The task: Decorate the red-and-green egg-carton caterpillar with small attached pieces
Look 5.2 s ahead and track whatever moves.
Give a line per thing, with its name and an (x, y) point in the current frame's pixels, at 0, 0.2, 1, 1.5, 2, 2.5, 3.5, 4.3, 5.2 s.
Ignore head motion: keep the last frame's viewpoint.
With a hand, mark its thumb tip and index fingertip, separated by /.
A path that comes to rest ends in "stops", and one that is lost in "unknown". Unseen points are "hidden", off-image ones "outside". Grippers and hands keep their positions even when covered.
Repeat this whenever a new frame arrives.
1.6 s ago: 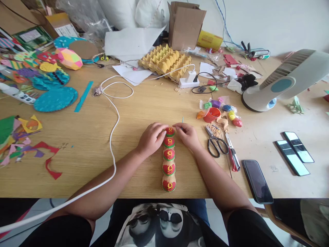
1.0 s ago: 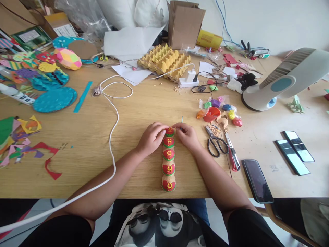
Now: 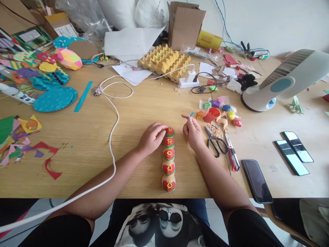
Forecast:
blue sculpting tool: (190, 118) (188, 120) (184, 122) (183, 123) (183, 124) (183, 123) (185, 123) (187, 122) (179, 128)
right hand: (190, 117)/(181, 116) (188, 116)/(181, 117) (179, 121)/(176, 125) (179, 122)/(175, 125) (178, 122)/(174, 125) (179, 122)/(174, 125) (180, 121)/(176, 124) (182, 121)/(178, 122) (176, 131)/(174, 133)

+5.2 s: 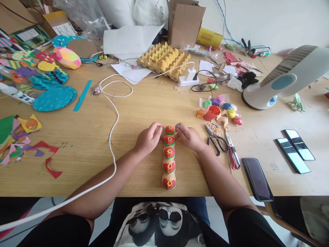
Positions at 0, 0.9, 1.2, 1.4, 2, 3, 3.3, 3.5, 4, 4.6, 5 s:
red-and-green egg-carton caterpillar: (169, 156) (168, 141) stops
blue sculpting tool: (179, 127) (188, 120) (184, 119) (181, 121) (180, 121) (197, 117) (196, 120) (203, 123) hidden hidden hidden
left hand: (162, 128)/(163, 128) (159, 125)/(163, 123) (159, 124)/(161, 115) (160, 124)/(163, 114) (161, 125)/(163, 114) (157, 122)/(158, 123) (159, 123)/(161, 124) (159, 123)/(161, 121) (159, 123)/(159, 118) stops
right hand: (176, 130)/(174, 132) (184, 119)/(179, 119) (180, 118)/(174, 118) (175, 121)/(170, 120) (174, 121)/(169, 119) (194, 116)/(188, 121) (192, 117)/(187, 116) (200, 116)/(195, 124) (244, 100)/(243, 99) (219, 98)/(228, 98) (222, 98)/(225, 98)

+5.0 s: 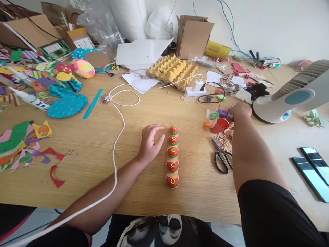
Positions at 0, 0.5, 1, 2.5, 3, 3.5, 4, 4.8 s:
blue sculpting tool: hidden hidden (212, 156) (201, 156) (200, 158) (196, 158) (188, 170) (186, 172)
small bag of pink clay: hidden hidden (198, 150) (185, 156) (184, 158) (183, 160) (182, 157) (178, 162)
left hand: (163, 135)/(163, 130) (162, 135)/(163, 130) (167, 142)/(168, 139) (174, 154)/(175, 155) (175, 156)/(176, 156) (176, 159)/(176, 160) (179, 161)/(177, 161) (177, 161)/(176, 164)

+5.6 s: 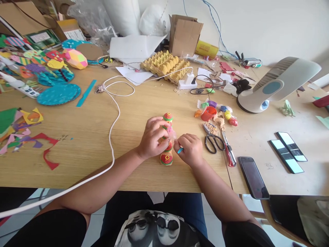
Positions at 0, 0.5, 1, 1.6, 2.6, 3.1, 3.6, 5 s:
blue sculpting tool: (180, 150) (176, 155) (185, 147) (197, 136) (194, 136) (193, 136) (190, 138) (195, 135)
left hand: (169, 138)/(167, 139) (170, 136)/(173, 134) (170, 136)/(175, 129) (168, 133)/(166, 132) (172, 138)/(175, 137) (172, 139)/(176, 137) (173, 140)/(177, 138) (169, 133)/(173, 126)
right hand: (177, 139)/(179, 147) (171, 144)/(176, 151) (184, 131)/(181, 131) (185, 129)/(184, 135) (178, 135)/(179, 137) (178, 134)/(179, 137) (175, 136)/(176, 140) (181, 131)/(182, 135)

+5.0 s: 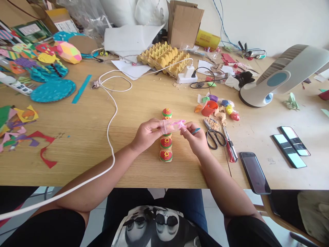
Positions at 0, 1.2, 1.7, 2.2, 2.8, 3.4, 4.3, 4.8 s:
left hand: (169, 129)/(172, 122) (170, 132)/(173, 126) (171, 134)/(175, 129) (169, 130)/(172, 124) (170, 131)/(176, 126) (170, 131)/(175, 127) (167, 125)/(172, 120) (169, 131)/(173, 126)
right hand: (181, 127)/(182, 131) (181, 128)/(179, 126) (179, 131)/(181, 132) (189, 125)/(183, 126) (181, 128)/(181, 130) (179, 133)/(180, 128) (181, 129)/(184, 131) (183, 126)/(183, 128)

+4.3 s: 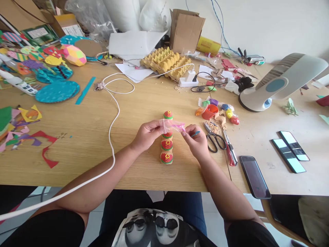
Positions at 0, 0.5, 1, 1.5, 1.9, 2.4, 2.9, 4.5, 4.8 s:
small bag of pink clay: (173, 126) (177, 130) (176, 132) (175, 127) (176, 129) (175, 129) (178, 132) (177, 131) (175, 131)
left hand: (168, 128)/(173, 123) (170, 133)/(174, 129) (171, 134)/(174, 129) (169, 130)/(173, 124) (171, 132)/(174, 126) (170, 132)/(175, 125) (171, 136)/(175, 129) (174, 136)/(176, 131) (173, 132)/(177, 129)

